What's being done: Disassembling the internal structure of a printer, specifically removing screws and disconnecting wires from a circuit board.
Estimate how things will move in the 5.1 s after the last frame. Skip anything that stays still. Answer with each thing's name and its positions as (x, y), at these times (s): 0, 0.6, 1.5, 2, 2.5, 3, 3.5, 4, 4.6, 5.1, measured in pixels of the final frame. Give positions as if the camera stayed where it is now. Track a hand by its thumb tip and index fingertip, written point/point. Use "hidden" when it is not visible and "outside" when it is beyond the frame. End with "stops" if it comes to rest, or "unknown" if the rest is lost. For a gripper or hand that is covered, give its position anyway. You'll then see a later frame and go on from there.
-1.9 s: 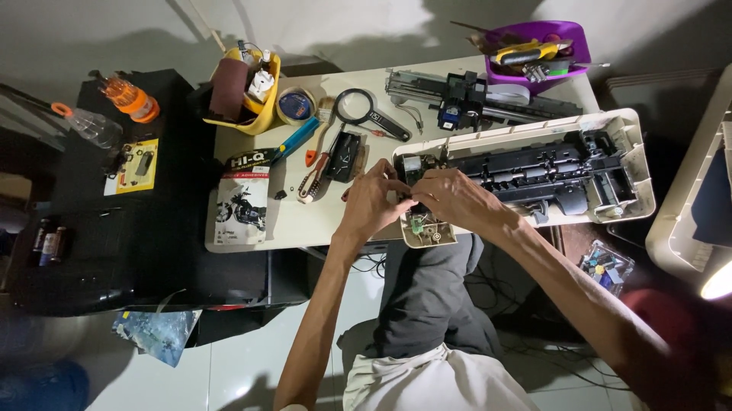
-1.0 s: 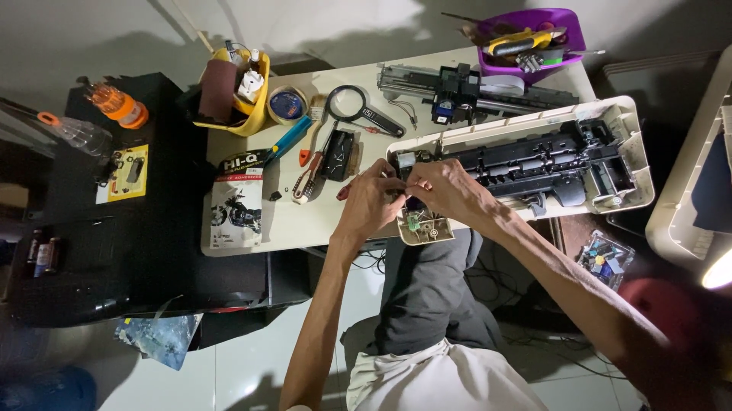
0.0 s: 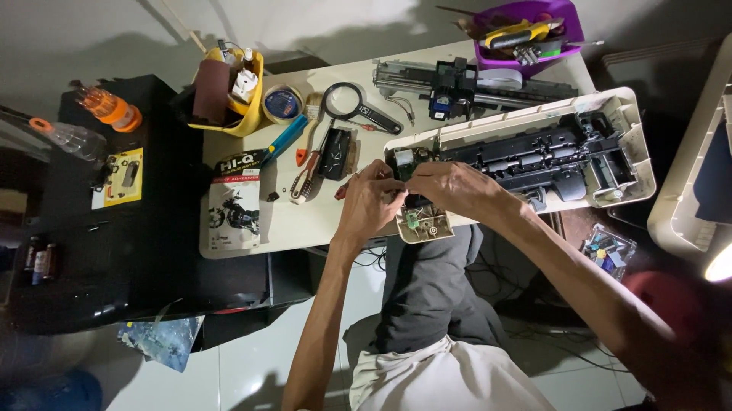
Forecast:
right hand: (415, 189)/(420, 192) (409, 188)/(406, 189) (412, 190)/(414, 192) (405, 185)/(417, 188) (401, 183)/(412, 191) (406, 182)/(415, 188) (411, 186)/(413, 186) stops

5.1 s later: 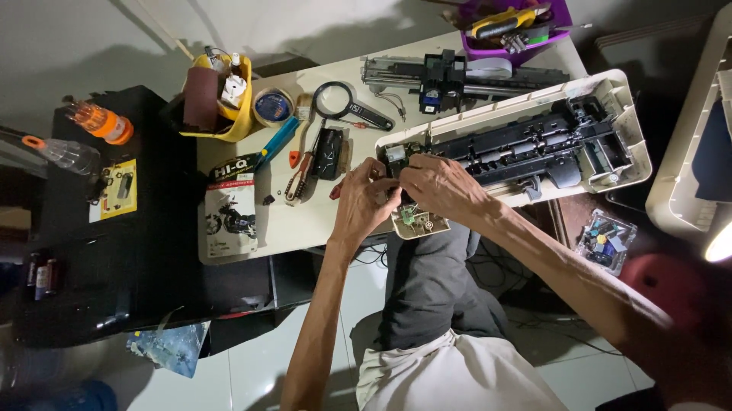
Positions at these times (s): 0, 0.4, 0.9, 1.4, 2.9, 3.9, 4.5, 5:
left hand: (398, 188)/(397, 190) (399, 187)/(398, 190) (399, 186)/(399, 188) (397, 187)/(395, 193) (397, 191)/(397, 189) (363, 207)/(367, 196) (393, 214)/(377, 205) (397, 213)/(379, 214)
right hand: (402, 188)/(416, 189) (404, 189)/(417, 187) (404, 183)/(415, 195) (402, 182)/(412, 192) (408, 186)/(405, 189) (421, 188)/(421, 187) (414, 190)/(411, 187) (414, 190)/(411, 189)

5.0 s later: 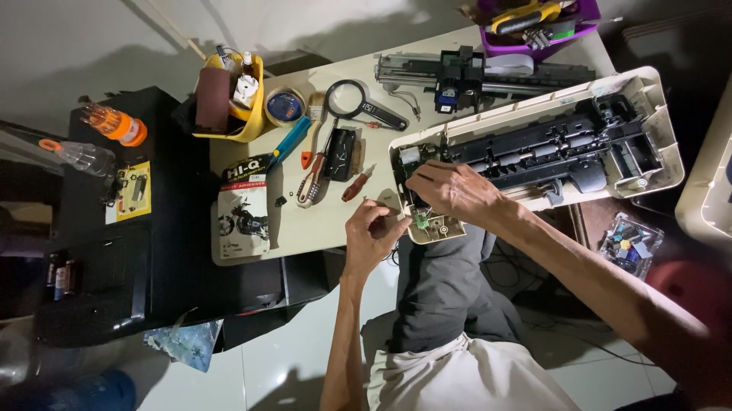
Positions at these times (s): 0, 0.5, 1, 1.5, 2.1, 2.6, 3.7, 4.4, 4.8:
left hand: (410, 216)/(392, 218) (414, 219)/(391, 221) (415, 220)/(393, 221) (412, 222)/(395, 220) (410, 221)/(394, 220) (413, 222)/(392, 220) (411, 219)/(390, 215) (413, 220)/(392, 214) (411, 219)/(390, 199)
right hand: (428, 192)/(425, 191) (413, 187)/(418, 188) (411, 181)/(408, 180) (411, 186)/(407, 188) (413, 188)/(410, 182) (415, 181)/(417, 181) (416, 187)/(426, 189) (416, 185)/(429, 188) (419, 179)/(429, 191)

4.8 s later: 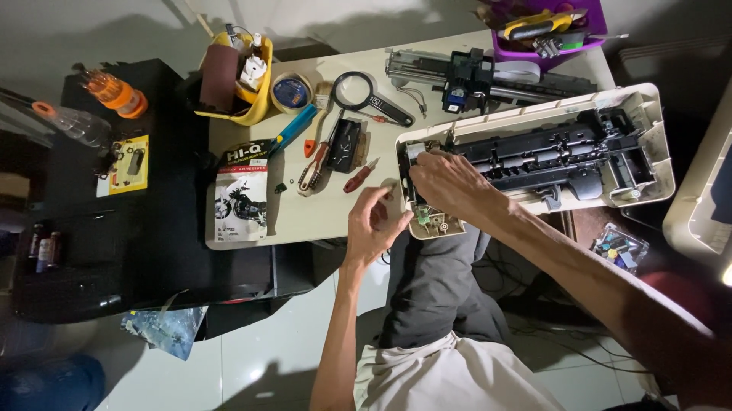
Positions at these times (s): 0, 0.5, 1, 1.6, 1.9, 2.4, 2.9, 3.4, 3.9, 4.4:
left hand: (415, 212)/(394, 192) (416, 190)/(409, 166) (416, 194)/(410, 161) (415, 194)/(409, 164) (398, 185)/(393, 167) (395, 192)/(392, 178) stops

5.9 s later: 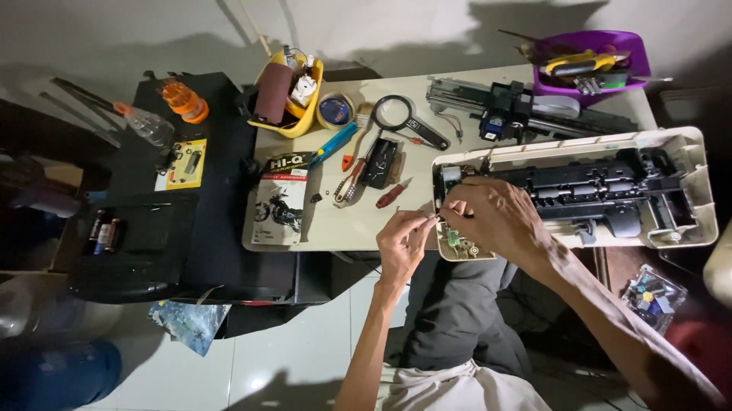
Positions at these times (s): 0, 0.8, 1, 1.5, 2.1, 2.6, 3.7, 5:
small red-handled screwdriver: (392, 194) (392, 194) (392, 194) (381, 200) (449, 158) (515, 187) (514, 211) (528, 238)
thin bent metal bracket: (439, 216) hidden hidden hidden hidden (427, 189) (427, 189) hidden
left hand: (433, 219)/(433, 218) (385, 200)/(382, 197) (379, 197)/(376, 191) (372, 199)/(371, 198) (397, 198)/(391, 190) (450, 212)/(451, 201) (430, 213)/(431, 204) (415, 203)/(414, 200)
right hand: (448, 212)/(451, 211) (417, 190)/(417, 192) (419, 183)/(422, 187) (397, 196)/(394, 192) (432, 174)/(442, 133) (501, 198)/(523, 156) (483, 216)/(502, 205) (526, 255)/(516, 235)

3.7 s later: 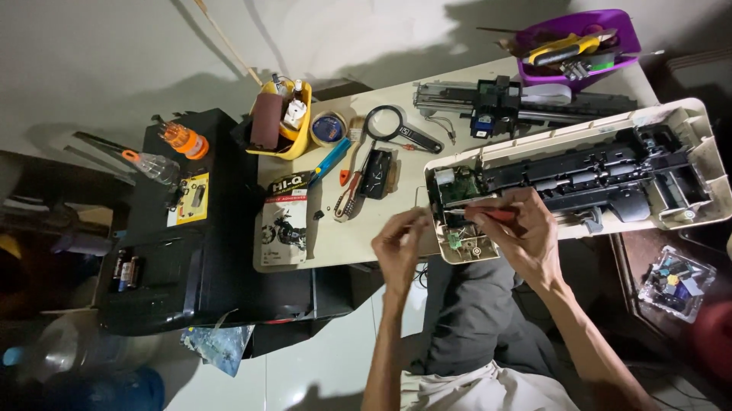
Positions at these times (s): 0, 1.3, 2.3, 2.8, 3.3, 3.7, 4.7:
small red-handled screwdriver: (489, 213) (515, 237) (539, 250) (541, 270) (483, 259) (492, 263) (448, 192)
left hand: (424, 219)/(424, 211) (414, 210)/(413, 207) (411, 208)/(415, 198) (405, 203)/(406, 200) (404, 214)/(404, 206) (400, 213)/(411, 201) (410, 212)/(416, 202)
right hand: (471, 219)/(489, 205) (524, 251)/(513, 232) (544, 249)/(519, 238) (537, 255)/(519, 250) (470, 261)/(465, 275) (487, 269)/(475, 275) (447, 204)/(442, 184)

